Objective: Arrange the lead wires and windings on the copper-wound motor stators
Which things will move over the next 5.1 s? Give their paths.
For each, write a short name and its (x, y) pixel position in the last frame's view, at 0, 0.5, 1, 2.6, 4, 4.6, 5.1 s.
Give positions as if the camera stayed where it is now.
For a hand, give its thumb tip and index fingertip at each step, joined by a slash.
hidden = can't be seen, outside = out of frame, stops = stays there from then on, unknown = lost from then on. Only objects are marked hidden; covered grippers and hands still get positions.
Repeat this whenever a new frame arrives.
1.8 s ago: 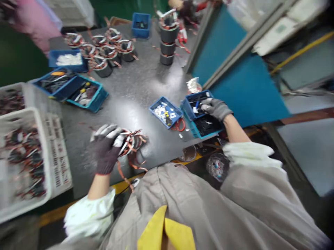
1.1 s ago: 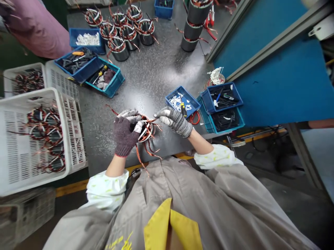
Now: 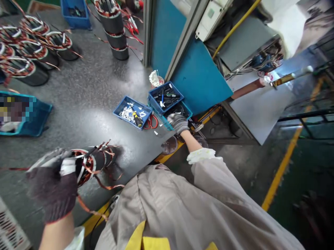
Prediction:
copper-wound stator: (78, 167) (75, 170) (73, 173) (73, 173) (69, 176) (49, 186) (36, 198)
black insulating sleeve: hidden hidden (102, 148) (96, 151) hidden hidden hidden
left hand: (73, 160)/(74, 144) (73, 161)/(74, 154) (69, 165)/(72, 157) (68, 164)/(70, 158) (76, 162)/(71, 156) (82, 176)/(79, 173) (65, 186)/(59, 185)
right hand: (165, 120)/(166, 120) (169, 117)/(170, 117) (113, 141)/(109, 141) (132, 140)/(130, 140) (18, 161)/(20, 159) (73, 137)/(76, 143) (101, 171)/(103, 164)

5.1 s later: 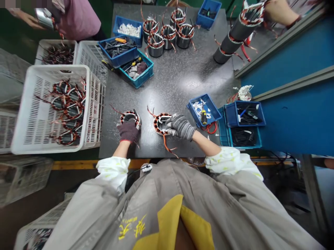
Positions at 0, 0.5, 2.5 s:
copper-wound stator: (164, 124) (163, 125) (155, 109)
left hand: (140, 125)/(136, 123) (159, 124)/(156, 118) (156, 108)/(152, 109)
right hand: (166, 132)/(167, 129) (161, 135)/(163, 132) (180, 118)/(177, 123)

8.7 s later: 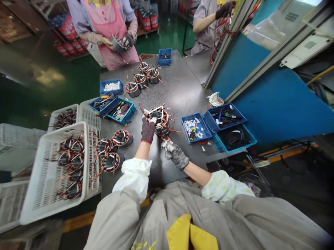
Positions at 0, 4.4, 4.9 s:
stack of copper-wound stators: (160, 122) (170, 147) (164, 148)
blue tray of white sleeves: (196, 128) (206, 125) (199, 123)
small white sleeves: (170, 124) (170, 124) (183, 124)
left hand: (154, 121)/(148, 117) (157, 136)/(155, 126) (158, 141)/(157, 139)
right hand: (164, 142)/(165, 148) (203, 132)/(201, 130) unknown

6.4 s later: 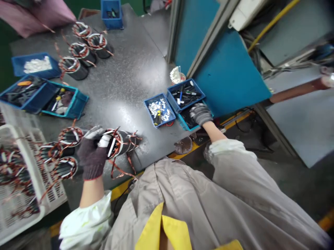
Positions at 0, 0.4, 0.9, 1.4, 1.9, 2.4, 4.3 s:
black insulating sleeve: hidden (135, 126) (119, 131) stops
left hand: (108, 135)/(105, 130) (107, 138)/(105, 138) (108, 138)/(106, 136) (107, 138)/(106, 135) (107, 138)/(107, 134) stops

